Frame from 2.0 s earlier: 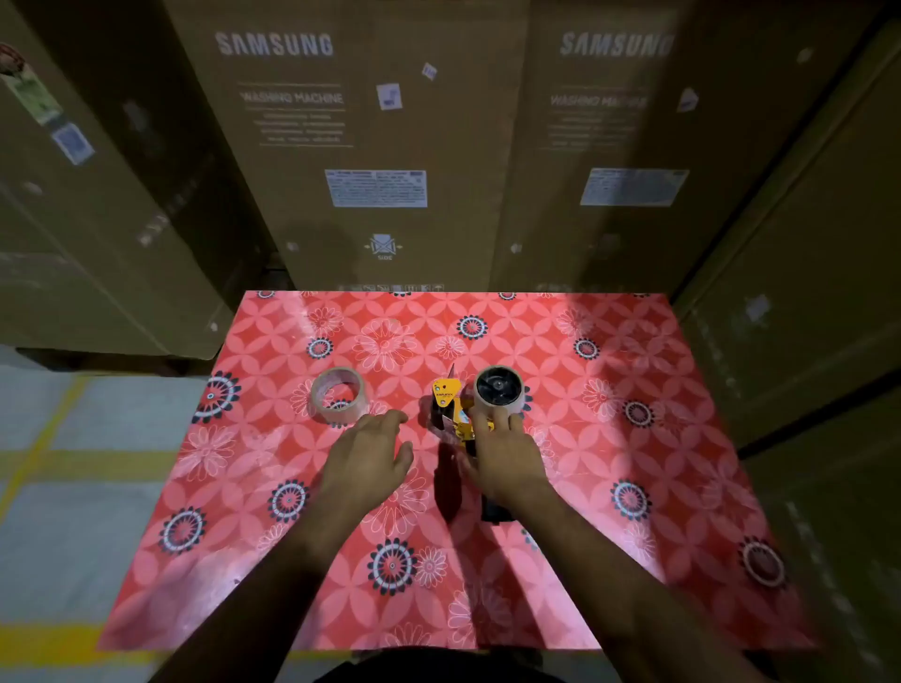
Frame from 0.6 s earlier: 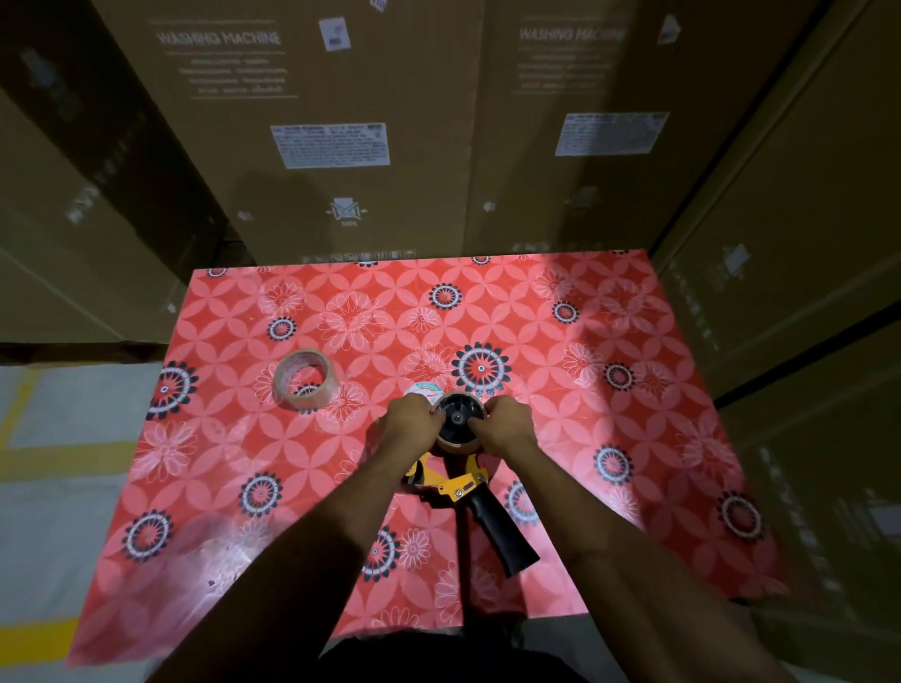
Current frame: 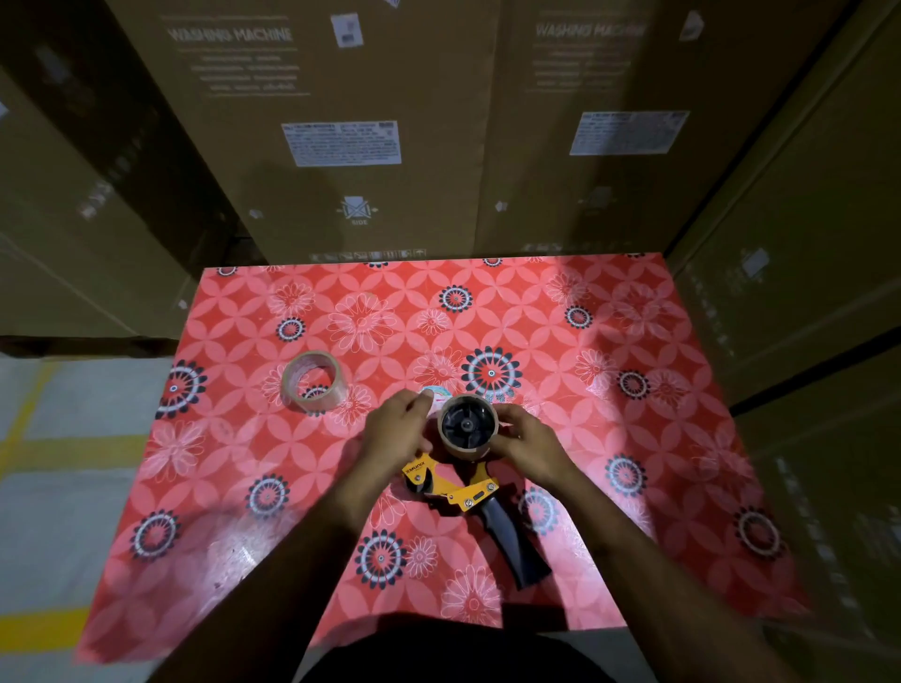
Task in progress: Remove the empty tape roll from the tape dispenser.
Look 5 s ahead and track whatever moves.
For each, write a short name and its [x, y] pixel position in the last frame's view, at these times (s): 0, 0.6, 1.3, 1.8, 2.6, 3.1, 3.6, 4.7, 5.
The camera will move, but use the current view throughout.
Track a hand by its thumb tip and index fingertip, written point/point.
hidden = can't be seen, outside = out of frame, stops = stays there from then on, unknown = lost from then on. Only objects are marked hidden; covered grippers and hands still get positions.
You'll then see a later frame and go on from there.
left hand: [428, 391]/[432, 403] [438, 385]/[463, 431] [425, 371]/[464, 435] [428, 370]/[462, 437] [424, 374]/[454, 434] [434, 374]/[462, 445] [433, 375]/[459, 433] [429, 378]/[458, 442] [432, 379]/[461, 447]
right hand: [480, 441]/[485, 415] [455, 455]/[475, 403] [449, 459]/[477, 395] [453, 458]/[478, 397] [460, 461]/[482, 403] [465, 458]/[479, 398] [454, 457]/[478, 395] [461, 460]/[483, 405] [459, 464]/[485, 401]

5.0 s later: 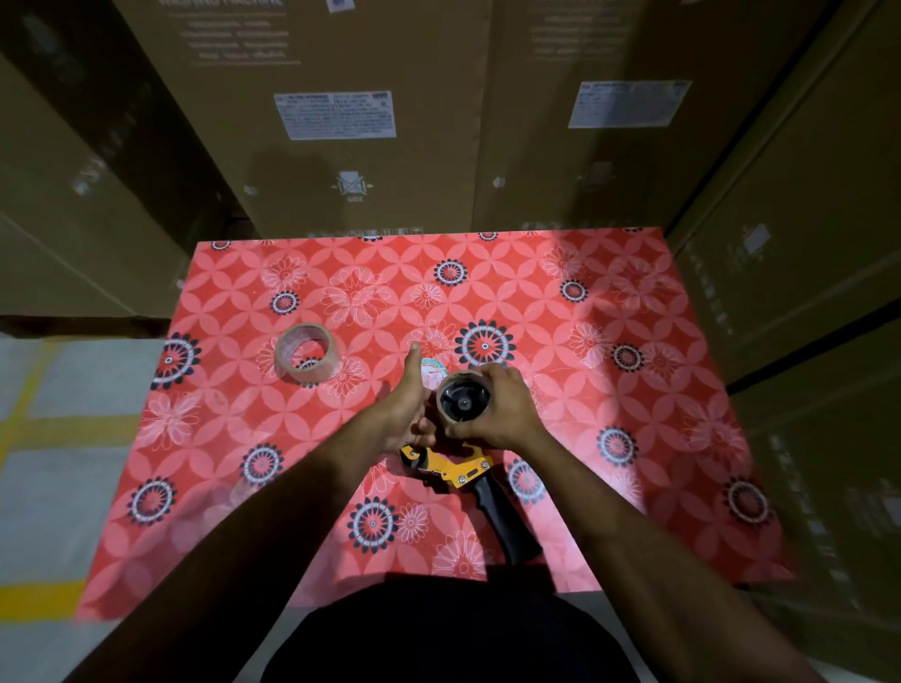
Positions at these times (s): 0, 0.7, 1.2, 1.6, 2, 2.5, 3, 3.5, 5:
empty tape roll: [462, 400] [466, 401] [466, 401] [466, 400] [467, 396] [466, 397] [467, 398] [467, 399] [563, 367]
left hand: [422, 347]/[450, 414] [423, 345]/[465, 409] [420, 346]/[462, 403] [423, 348]/[467, 406] [423, 347]/[467, 407] [424, 347]/[459, 396] [421, 342]/[457, 393] [422, 348]/[456, 398] [447, 463]/[446, 437]
right hand: [449, 432]/[476, 372] [456, 435]/[463, 367] [453, 441]/[472, 375] [451, 436]/[478, 367] [451, 430]/[475, 361] [445, 427]/[482, 368] [448, 428]/[481, 372] [455, 430]/[483, 375] [485, 431]/[495, 386]

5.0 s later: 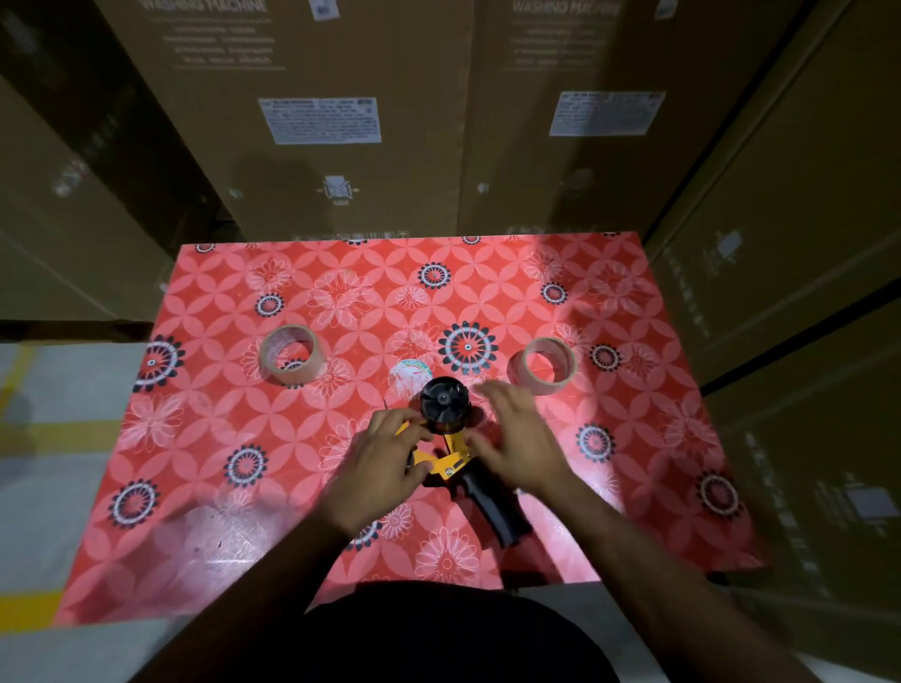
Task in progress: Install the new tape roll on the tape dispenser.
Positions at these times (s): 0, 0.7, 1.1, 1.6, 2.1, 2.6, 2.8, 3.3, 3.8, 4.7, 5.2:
yellow and black tape dispenser: [450, 460] [424, 433] [421, 438] stops
new clear tape roll: [291, 355] [291, 355] [288, 351] [360, 391] [401, 428] [411, 433] [415, 443] [421, 441] [421, 441] [417, 453] [417, 448]
left hand: [430, 461]/[429, 435] [392, 426]/[396, 385] [301, 371]/[311, 345] [351, 394]/[348, 366] [397, 444]/[397, 402] [406, 450]/[401, 408] [402, 440]/[403, 424] [406, 443]/[409, 421] [413, 451]/[413, 414] [403, 437]/[403, 422] [411, 454]/[406, 404]
right hand: [467, 428]/[477, 385] [406, 438]/[425, 403] [426, 443]/[426, 406] [405, 412]/[396, 377] [410, 428]/[402, 404] [418, 436]/[410, 409] [420, 427]/[415, 415] [427, 428]/[418, 411] [426, 445]/[420, 411] [425, 443]/[416, 424] [415, 462]/[417, 409]

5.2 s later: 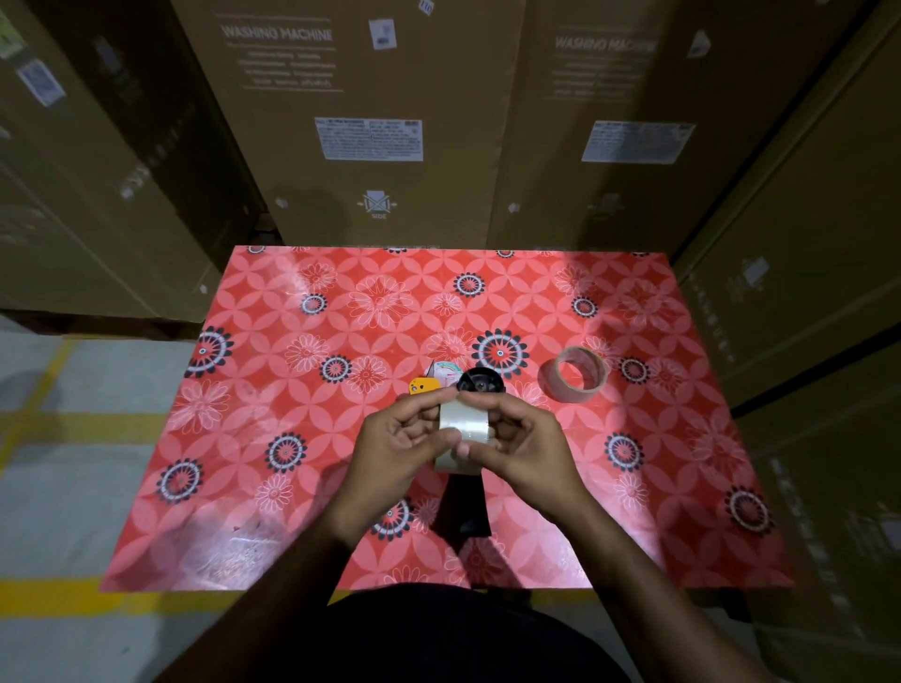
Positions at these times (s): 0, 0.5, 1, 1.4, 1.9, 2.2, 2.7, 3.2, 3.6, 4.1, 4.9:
new clear tape roll: [463, 434] [467, 439] [463, 428] [456, 435] [457, 439] [463, 429] [486, 401] [476, 377] [482, 375] [482, 379] [480, 395]
left hand: [459, 437]/[454, 391] [467, 451]/[461, 412] [454, 422]/[453, 421] [438, 397]/[436, 412] [409, 386]/[414, 396] [396, 381]/[403, 387] [379, 389]/[387, 383] [483, 412]/[463, 346] [484, 408]/[469, 350] [479, 410]/[471, 352] [479, 424]/[471, 362]
right hand: [461, 447]/[464, 398] [481, 407]/[468, 400] [450, 443]/[451, 419] [450, 443]/[460, 445] [456, 454]/[471, 455] [458, 461]/[470, 411] [477, 440]/[493, 369] [467, 404]/[480, 351] [475, 403]/[488, 348] [476, 406]/[483, 353] [475, 424]/[486, 370]

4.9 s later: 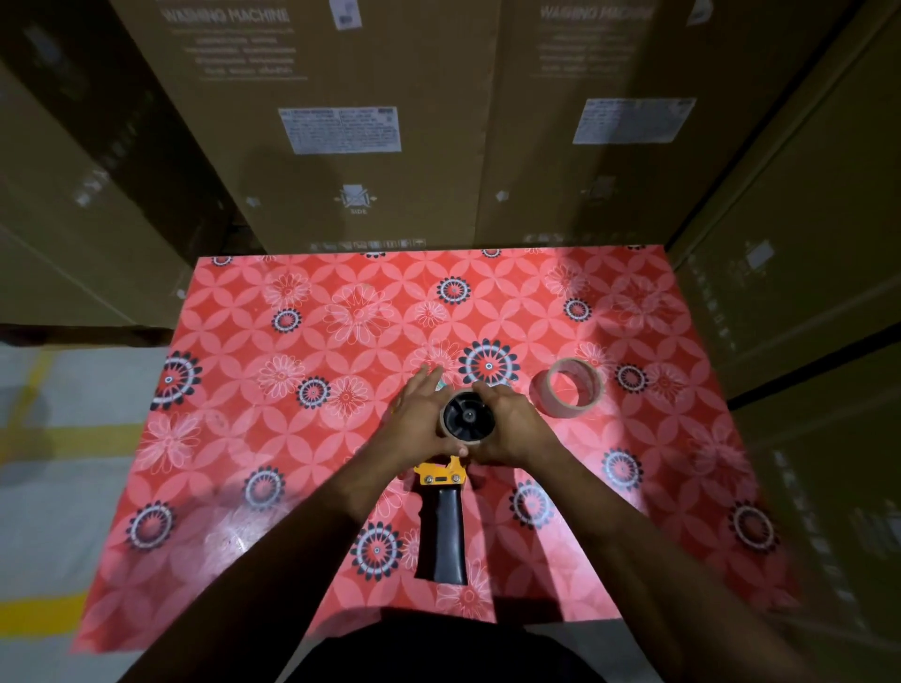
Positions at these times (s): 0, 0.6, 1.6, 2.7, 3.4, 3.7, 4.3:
yellow and black tape dispenser: [443, 472] [439, 470] [460, 455] [461, 459] [458, 457] [456, 457] [459, 449]
new clear tape roll: [469, 418] [468, 422] [489, 407] [480, 405] [472, 403] stops
left hand: [468, 451]/[458, 382] [409, 473]/[412, 448] [451, 419]/[453, 385] [436, 459]/[444, 424] [429, 457]/[419, 459] [420, 455]/[418, 466] [417, 456]/[405, 461]
right hand: [464, 452]/[474, 390] [439, 487]/[450, 465] [474, 469]/[478, 457] [479, 468]/[482, 447] [476, 463]/[482, 449] [474, 465]/[482, 451] [454, 466]/[453, 435]

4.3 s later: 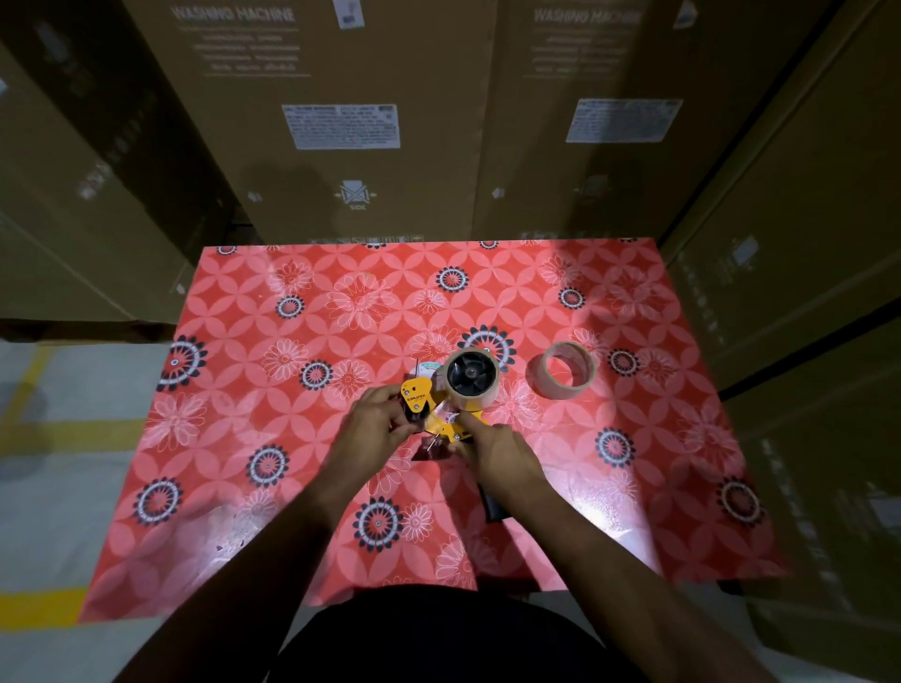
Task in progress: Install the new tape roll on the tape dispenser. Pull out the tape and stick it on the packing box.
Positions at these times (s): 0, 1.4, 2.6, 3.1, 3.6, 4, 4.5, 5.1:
yellow and black tape dispenser: [458, 425] [464, 436] [471, 432] [467, 429] [466, 428] [484, 421] [485, 422] [477, 426]
new clear tape roll: [470, 377] [470, 382] [475, 380] [472, 378] [474, 379] [485, 356] [482, 347] [469, 353]
left hand: [417, 432]/[405, 436] [403, 445]/[395, 447] [386, 472]/[380, 433] [364, 469]/[369, 453] [357, 463]/[365, 448] [386, 424]/[396, 426] [413, 438]/[415, 427] [395, 454]/[400, 452]
right hand: [452, 441]/[451, 412] [458, 469]/[460, 435] [514, 404]/[519, 435] [500, 405]/[449, 466] [483, 407]/[463, 467] [493, 412]/[505, 459] [493, 413]/[506, 461] [483, 422]/[500, 463]

